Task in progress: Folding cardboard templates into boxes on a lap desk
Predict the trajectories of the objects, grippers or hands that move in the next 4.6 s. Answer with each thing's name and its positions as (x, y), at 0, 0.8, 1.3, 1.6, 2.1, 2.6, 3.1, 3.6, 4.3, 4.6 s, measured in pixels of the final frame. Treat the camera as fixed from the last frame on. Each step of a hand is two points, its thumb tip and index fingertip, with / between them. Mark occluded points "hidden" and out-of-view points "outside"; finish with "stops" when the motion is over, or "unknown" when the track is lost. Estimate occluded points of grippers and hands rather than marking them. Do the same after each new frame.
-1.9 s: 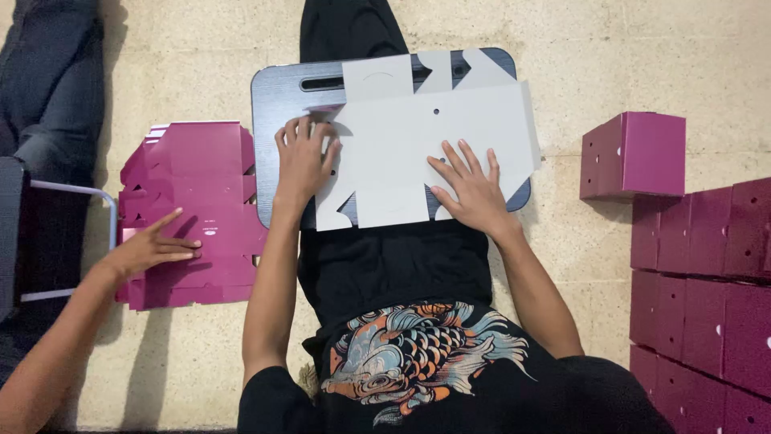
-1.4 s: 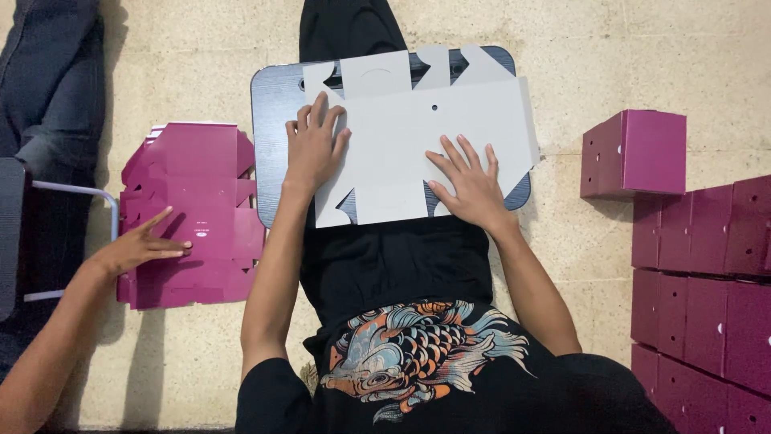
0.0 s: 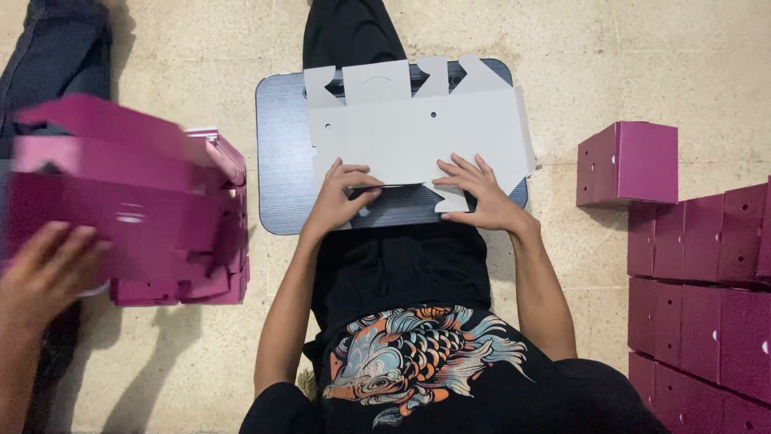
magenta and white cardboard box template: (413, 137) (415, 137) (416, 131) (413, 128) (409, 130) (407, 129) (402, 129) (403, 129) (389, 131) (390, 131)
left hand: (380, 195)/(381, 186) (390, 174)/(378, 176) (396, 179)/(380, 181) stops
right hand: (440, 219)/(433, 185) (433, 182)/(445, 176) (420, 178)/(414, 156) (407, 176)/(399, 156) (410, 179)/(390, 162) (410, 185)/(394, 176) (407, 190)/(388, 173) (408, 187)/(385, 169) (409, 184)/(399, 168) (407, 177)/(394, 166)

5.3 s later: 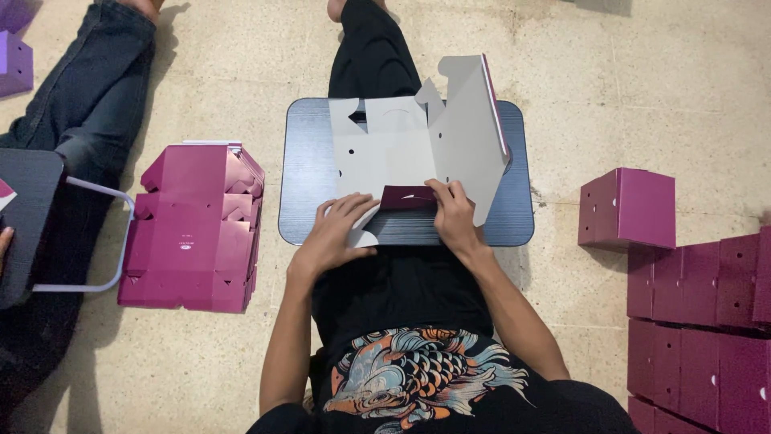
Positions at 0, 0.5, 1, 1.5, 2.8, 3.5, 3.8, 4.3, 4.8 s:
magenta and white cardboard box template: (422, 154) (427, 153) (426, 150) (424, 152) (437, 160) (431, 157) (426, 154) (411, 182) (400, 175)
left hand: (373, 256)/(378, 202) (375, 206)/(374, 192) (404, 199)/(409, 180) (402, 197)/(403, 185) (396, 204)/(400, 173) (410, 222)/(407, 198) (413, 225)/(409, 210) (389, 203)/(386, 188) (378, 199)/(388, 180)
right hand: (438, 192)/(424, 185) (438, 186)/(426, 175) (426, 194)/(416, 181) (418, 200)/(412, 189) (432, 195)/(426, 188) (432, 194)/(444, 199) (440, 197)/(442, 201) (475, 168)/(465, 166) (387, 259)/(391, 252)

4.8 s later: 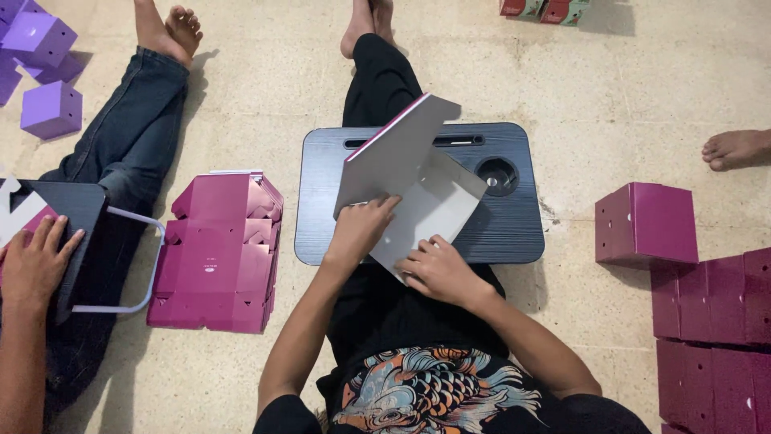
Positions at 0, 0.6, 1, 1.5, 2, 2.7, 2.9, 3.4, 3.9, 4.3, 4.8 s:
magenta and white cardboard box template: (410, 195) (415, 194) (412, 189) (403, 184) (407, 186) (402, 185) (400, 185) (400, 185) (397, 184) (410, 181) (411, 181)
left hand: (390, 219)/(399, 200) (395, 260)/(397, 240) (402, 251)/(409, 241) (401, 239)/(396, 238) (410, 234)/(411, 231) (409, 233)/(410, 228) (397, 230)/(402, 224) (401, 231)/(406, 226) (399, 226)/(404, 222) (439, 249)/(445, 243) (397, 239)/(401, 211)
right hand: (399, 277)/(403, 270) (454, 245)/(453, 246) (473, 231)/(467, 238) (443, 239)/(444, 236) (450, 220)/(447, 218) (439, 223)/(437, 213) (438, 223)/(435, 210) (429, 228)/(424, 218) (437, 218)/(428, 212) (450, 205)/(442, 199) (450, 205)/(443, 202)

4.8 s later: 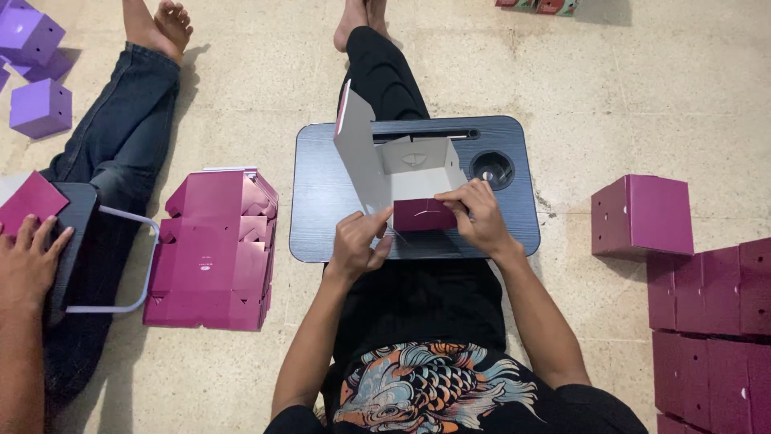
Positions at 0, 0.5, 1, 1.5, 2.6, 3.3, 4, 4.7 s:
magenta and white cardboard box template: (405, 176) (400, 175) (397, 173) (396, 173) (402, 170) (406, 173) (420, 193) (418, 178)
left hand: (391, 235)/(394, 206) (405, 230)/(399, 204) (401, 209)/(382, 190) (397, 205)/(374, 187) (403, 212)/(391, 192) (404, 218)/(391, 212) (377, 208)/(373, 182) (372, 182)/(369, 159)
right hand: (445, 199)/(438, 197) (437, 202)/(430, 199) (431, 202)/(425, 198) (430, 203)/(423, 197) (421, 208)/(416, 205) (411, 219)/(412, 218) (463, 180)/(468, 158) (463, 175)/(472, 161)

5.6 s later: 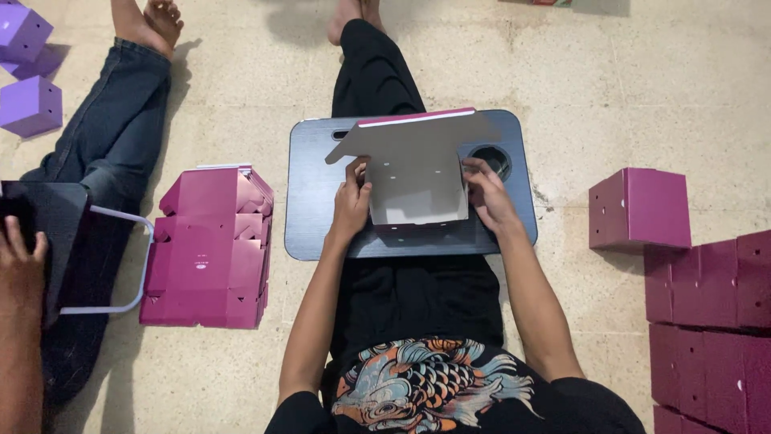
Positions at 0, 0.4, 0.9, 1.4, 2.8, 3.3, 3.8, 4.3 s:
right hand: (466, 177)/(463, 162) (465, 176)/(465, 156) (465, 175)/(469, 149) (458, 170)/(462, 153) (465, 177)/(472, 190) (473, 173)/(472, 168) (471, 174)/(479, 154) (465, 170)/(462, 164)

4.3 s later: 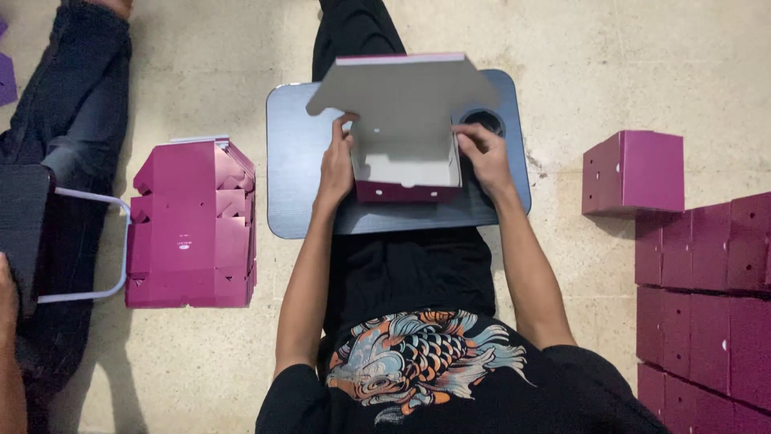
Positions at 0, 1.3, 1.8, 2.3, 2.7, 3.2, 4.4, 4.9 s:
left hand: (348, 136)/(355, 114) (352, 138)/(359, 114) (361, 138)/(353, 111) (340, 129)/(342, 115) (351, 126)/(340, 95) (369, 142)/(349, 100) (349, 159)/(350, 122) (354, 165)/(345, 129)
right hand: (457, 135)/(454, 128) (456, 136)/(456, 120) (455, 124)/(481, 101) (478, 120)/(475, 109) (474, 117)/(478, 93) (445, 133)/(469, 97) (442, 153)/(439, 122) (435, 173)/(441, 128)

